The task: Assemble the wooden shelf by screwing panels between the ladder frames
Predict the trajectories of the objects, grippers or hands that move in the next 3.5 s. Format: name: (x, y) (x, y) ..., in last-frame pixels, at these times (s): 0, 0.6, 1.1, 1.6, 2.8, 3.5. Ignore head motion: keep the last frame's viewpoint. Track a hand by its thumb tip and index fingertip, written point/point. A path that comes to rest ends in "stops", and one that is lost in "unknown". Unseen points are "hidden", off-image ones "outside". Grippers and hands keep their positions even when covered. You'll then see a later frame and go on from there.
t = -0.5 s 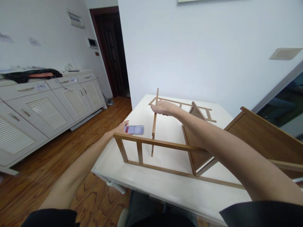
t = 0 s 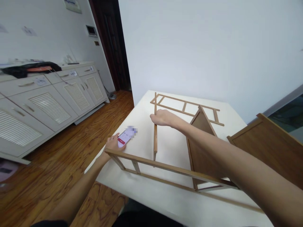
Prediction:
small wooden shelf panel: (155, 129) (141, 138) (139, 140) (137, 139) (126, 154) (125, 159)
smartphone: (125, 137) (113, 144) (89, 156) hidden hidden hidden
left hand: (125, 144)/(119, 133) (115, 146)/(111, 138) (120, 167)/(114, 146) (123, 163)/(134, 150) (123, 165)/(128, 159) (123, 166)/(128, 163)
right hand: (148, 117)/(154, 119) (135, 127)/(142, 127) (133, 127)/(140, 126) (136, 124)/(140, 131) (126, 184)/(119, 178) (122, 183)/(120, 186)

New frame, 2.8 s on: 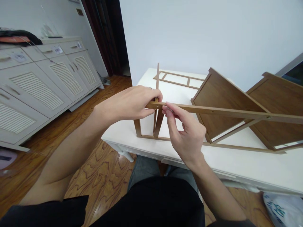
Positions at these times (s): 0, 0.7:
right hand: (168, 114)/(164, 104) (163, 114)/(162, 117)

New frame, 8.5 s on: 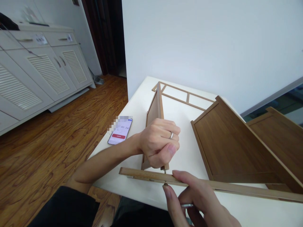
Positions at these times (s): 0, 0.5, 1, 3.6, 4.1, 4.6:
small wooden shelf panel: (155, 117) (154, 117) (156, 119) (163, 120) stops
left hand: (176, 147)/(161, 153) (175, 150)/(161, 155) (177, 152)/(162, 156) (165, 170)/(172, 173) (164, 173)/(173, 174) (166, 175)/(171, 174)

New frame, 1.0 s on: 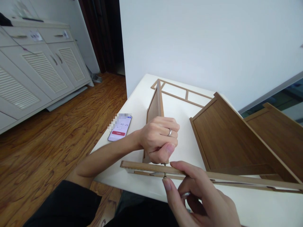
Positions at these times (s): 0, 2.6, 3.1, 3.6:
small wooden shelf panel: (155, 113) (162, 115) stops
left hand: (175, 145)/(161, 149) (164, 163)/(170, 165) (163, 165)/(172, 166) (165, 167)/(170, 166)

